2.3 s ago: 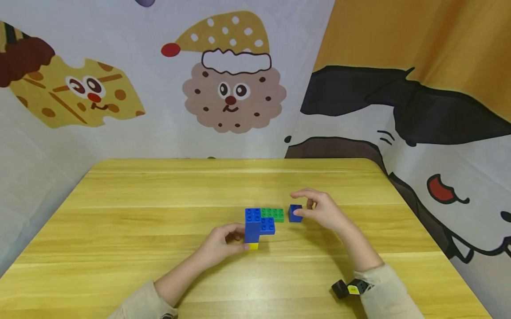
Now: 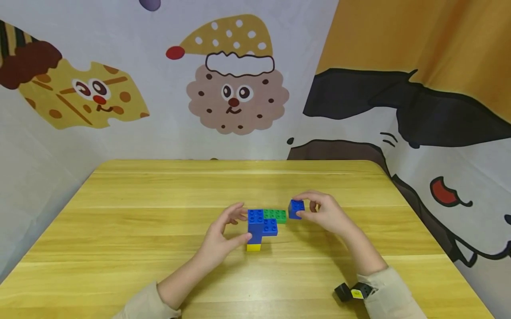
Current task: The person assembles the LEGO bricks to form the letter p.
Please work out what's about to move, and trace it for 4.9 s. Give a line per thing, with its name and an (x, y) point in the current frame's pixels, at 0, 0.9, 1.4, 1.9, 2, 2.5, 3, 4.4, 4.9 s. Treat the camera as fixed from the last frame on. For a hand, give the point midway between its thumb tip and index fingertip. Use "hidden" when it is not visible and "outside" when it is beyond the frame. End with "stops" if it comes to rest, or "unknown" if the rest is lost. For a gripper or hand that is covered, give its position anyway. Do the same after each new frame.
small blue square brick: (296, 209) (291, 210) (287, 215) (285, 219) (284, 220) (284, 221) (282, 219) stops
left hand: (250, 220) (259, 221) stops
right hand: (296, 207) (291, 209) (286, 214) (283, 219) (283, 219) (281, 220) (279, 218) (292, 205) (289, 210)

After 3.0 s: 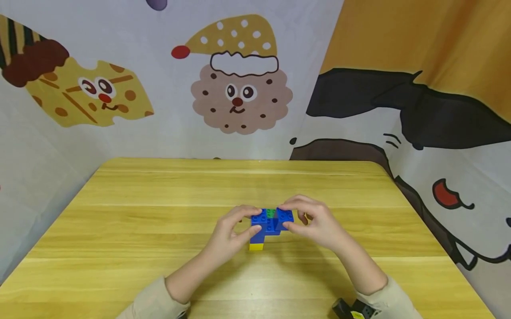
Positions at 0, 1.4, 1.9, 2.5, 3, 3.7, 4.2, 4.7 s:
flat green rectangular brick: (271, 213) (271, 213) (271, 213) (271, 213) (273, 213) (283, 209) (288, 204) (291, 200)
right hand: (282, 218) (295, 205) (292, 210) (289, 215) (288, 217) (292, 212) (296, 207) (300, 202)

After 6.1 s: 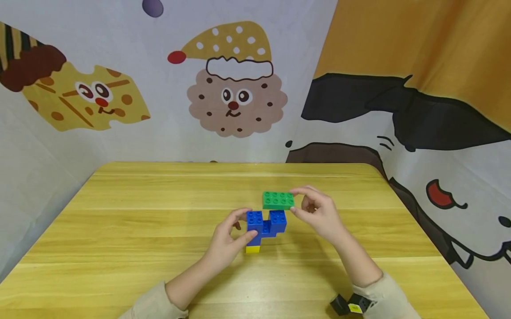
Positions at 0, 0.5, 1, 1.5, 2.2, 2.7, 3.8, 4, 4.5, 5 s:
flat green rectangular brick: (278, 200) (272, 206) (267, 210) (265, 212) stops
right hand: (292, 202) (286, 206) (281, 210) (279, 212) (278, 214) (278, 214) (277, 215) (277, 216) (278, 216) (280, 218)

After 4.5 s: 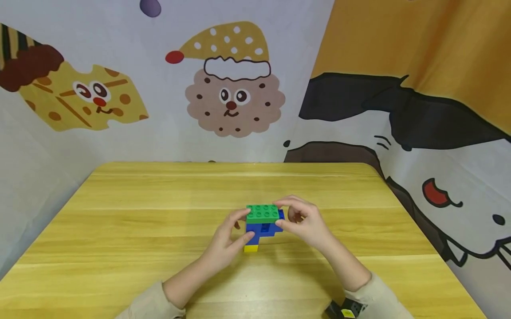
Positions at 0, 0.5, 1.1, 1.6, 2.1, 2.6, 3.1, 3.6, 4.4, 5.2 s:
small blue square brick: (277, 225) (278, 223) (280, 221) (278, 217) (276, 215) (274, 214) (272, 215) (271, 216) (269, 219) (268, 222)
flat green rectangular brick: (262, 214) (261, 214) (264, 212) (263, 204) (262, 200) (260, 200) (259, 202) (257, 205) (256, 207) (255, 212)

